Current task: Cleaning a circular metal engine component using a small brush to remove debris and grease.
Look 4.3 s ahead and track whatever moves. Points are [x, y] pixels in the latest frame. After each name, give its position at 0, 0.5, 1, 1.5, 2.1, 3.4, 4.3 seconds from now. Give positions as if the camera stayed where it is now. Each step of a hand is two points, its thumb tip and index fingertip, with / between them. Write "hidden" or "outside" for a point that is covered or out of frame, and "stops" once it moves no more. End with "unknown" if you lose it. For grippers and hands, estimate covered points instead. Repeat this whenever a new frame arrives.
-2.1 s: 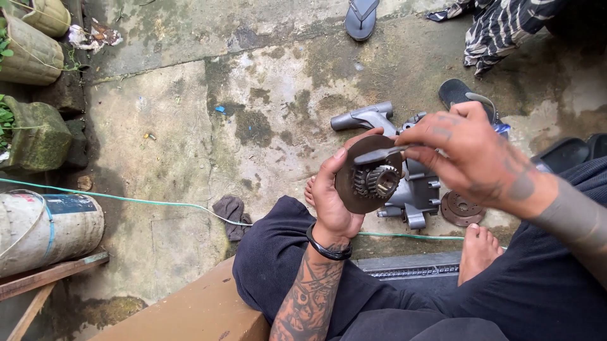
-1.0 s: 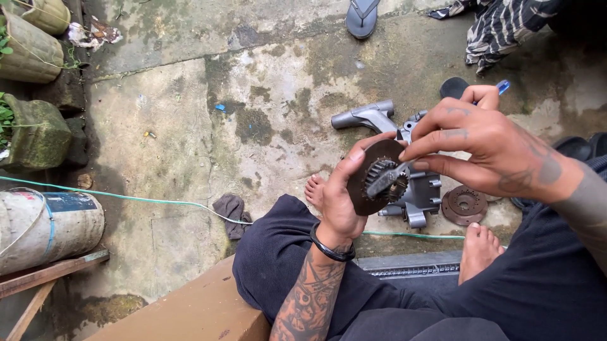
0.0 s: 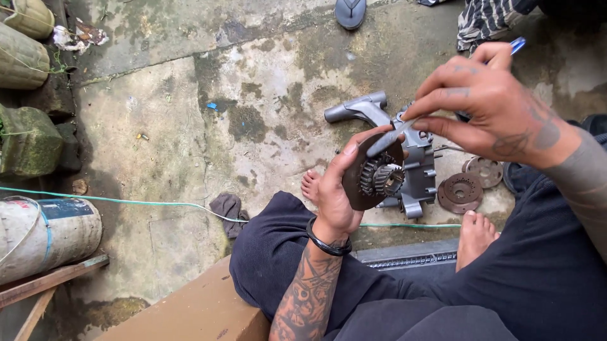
blue-handled toothbrush: [442, 99] [419, 128] [449, 86] [423, 110] [426, 117] [428, 110] [429, 128]
left hand: [352, 150]/[386, 125] [349, 147]/[381, 127] [338, 142]/[375, 121] [334, 150]/[379, 127] [346, 151]/[386, 134] [347, 147]/[384, 128] [336, 145]/[379, 126]
right hand: [415, 129]/[412, 126] [397, 156]/[386, 153] [420, 111]/[421, 98] [394, 134]/[389, 127] [405, 142]/[396, 136] [409, 134]/[400, 127] [411, 147]/[399, 141]

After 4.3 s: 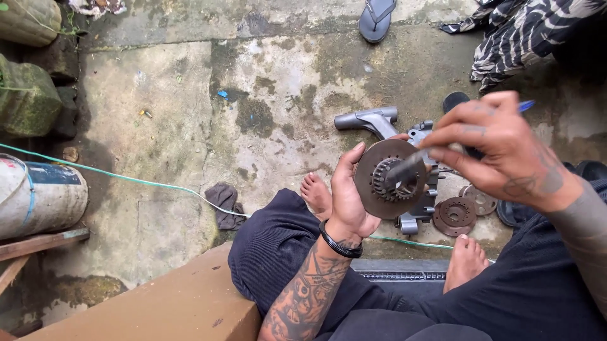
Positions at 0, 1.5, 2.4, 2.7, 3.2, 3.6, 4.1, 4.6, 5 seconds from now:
metal disc with toothed gear hub: [391, 179] [369, 164] [367, 162] [364, 162] [343, 159] [356, 156] [395, 173] [408, 173] [455, 178]
blue-handled toothbrush: [457, 142] [474, 147] [456, 146] [450, 147] [400, 178] [446, 147] [476, 133] [582, 131] outside
left hand: [358, 146]/[405, 134] [345, 153]/[370, 116] [325, 148]/[361, 121] [323, 147]/[358, 119] [299, 159]/[316, 119] [312, 143]/[340, 105] [362, 146]/[404, 119] [378, 144]/[420, 122] [446, 160]/[460, 124]
right hand: [435, 158]/[424, 151] [469, 148]/[448, 160] [429, 177]/[421, 172] [421, 175]/[414, 173] [390, 182]/[383, 165] [426, 160]/[418, 152] [450, 144]/[446, 130] [525, 135]/[528, 123] outside

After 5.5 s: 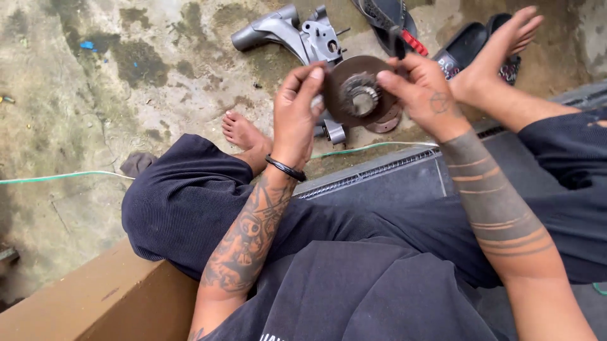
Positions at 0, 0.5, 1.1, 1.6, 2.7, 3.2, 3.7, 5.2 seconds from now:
metal disc with toothed gear hub: [360, 92] [414, 72] [335, 73] [338, 71] [330, 63] [330, 63] [330, 63] hidden
blue-handled toothbrush: [402, 63] [448, 88] [372, 69] [397, 76] [403, 109] [430, 61] [375, 82] [158, 82]
flat brown ring plate with inner teeth: [387, 87] [387, 87] [387, 87] [387, 87] [393, 90] [399, 60] [333, 105] [128, 167]
left hand: [317, 76]/[324, 67] [266, 77]/[270, 70] [318, 92]/[309, 68] [323, 94]/[305, 70] [308, 80]/[281, 51] [325, 71]/[320, 60] [296, 77]/[350, 68] [148, 125]/[171, 108]
right hand: [384, 80]/[381, 69] [434, 73]/[437, 74] [354, 71]/[357, 62] [386, 67]/[379, 59] [388, 116]/[396, 107] [419, 48]/[410, 55] [343, 92]/[346, 63] [126, 87]/[166, 66]

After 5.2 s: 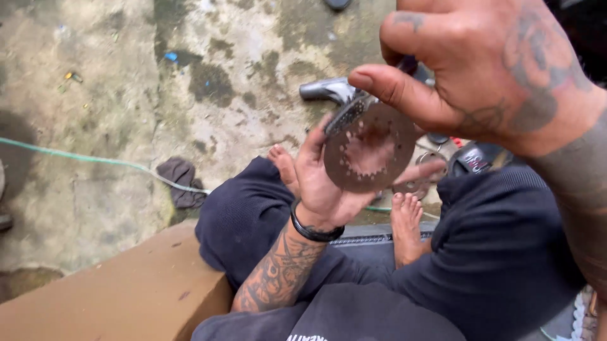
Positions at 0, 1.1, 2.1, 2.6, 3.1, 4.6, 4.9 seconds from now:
blue-handled toothbrush: [394, 78] [402, 62] [430, 86] [420, 81] [416, 75] [435, 46] [435, 53]
flat brown ring plate with inner teeth: [370, 147] [352, 133] [386, 156] [376, 139] [370, 122] [375, 129] [376, 129]
left hand: [329, 110]/[385, 105] [321, 101]/[374, 90] [359, 122]/[405, 120] [345, 112]/[390, 110] [338, 96]/[375, 93] [342, 103]/[391, 94] [343, 103]/[389, 96]
right hand: [357, 70]/[413, 67] [343, 91]/[379, 86] [371, 118]/[402, 103] [360, 110]/[391, 96] [353, 101]/[386, 92] [368, 75]/[407, 67] [364, 84]/[401, 77]

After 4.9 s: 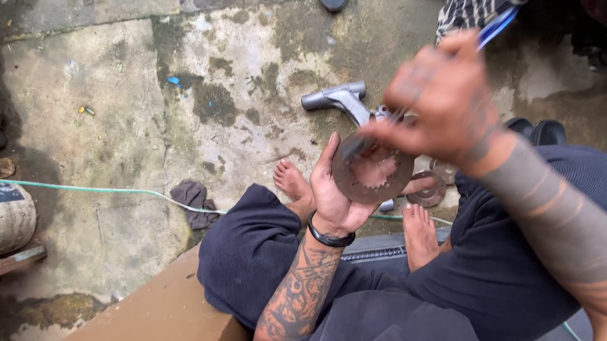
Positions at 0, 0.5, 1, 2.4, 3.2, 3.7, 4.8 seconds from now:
blue-handled toothbrush: [429, 85] [434, 74] [430, 85] [438, 79] [435, 80] [433, 84] [401, 123]
flat brown ring plate with inner teeth: [373, 165] [372, 164] [376, 167] [375, 166] [375, 168] [378, 169] [340, 150]
left hand: [335, 135]/[383, 127] [335, 133]/[390, 117] [337, 138]/[386, 127] [337, 136]/[390, 126] [338, 138]/[395, 125] [341, 140]/[390, 130] [299, 133]/[344, 99]
right hand: [354, 126]/[394, 110] [364, 109]/[405, 95] [361, 118]/[400, 105] [366, 111]/[407, 99] [368, 113]/[408, 103] [363, 118]/[399, 106] [349, 158]/[377, 143]

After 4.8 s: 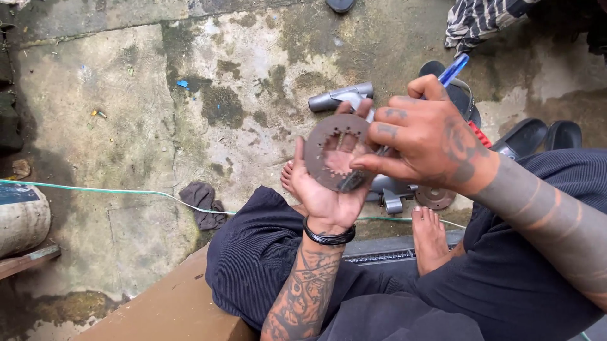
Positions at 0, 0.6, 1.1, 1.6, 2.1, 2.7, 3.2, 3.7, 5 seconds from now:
blue-handled toothbrush: [403, 125] [429, 83] [396, 127] [442, 78] [400, 112] [437, 102] [452, 79] [434, 80] [453, 79]
flat brown ring plate with inner teeth: [342, 152] [356, 158] [341, 150] [354, 156] [358, 156] [335, 150] [353, 157] [366, 160] [370, 164]
left hand: [302, 136]/[346, 102] [311, 135]/[365, 108] [301, 137]/[342, 102] [310, 139]/[359, 108] [317, 138]/[355, 121] [292, 138]/[333, 100] [308, 141]/[354, 106] [316, 142]/[367, 123] [322, 144]/[374, 123]
right hand: [351, 161]/[379, 145] [368, 100]/[398, 98] [339, 160]/[373, 149] [374, 100]/[409, 97] [336, 146]/[366, 129] [371, 138]/[404, 126] [377, 108]/[416, 101] [364, 100]/[398, 98] [367, 108]/[412, 102]

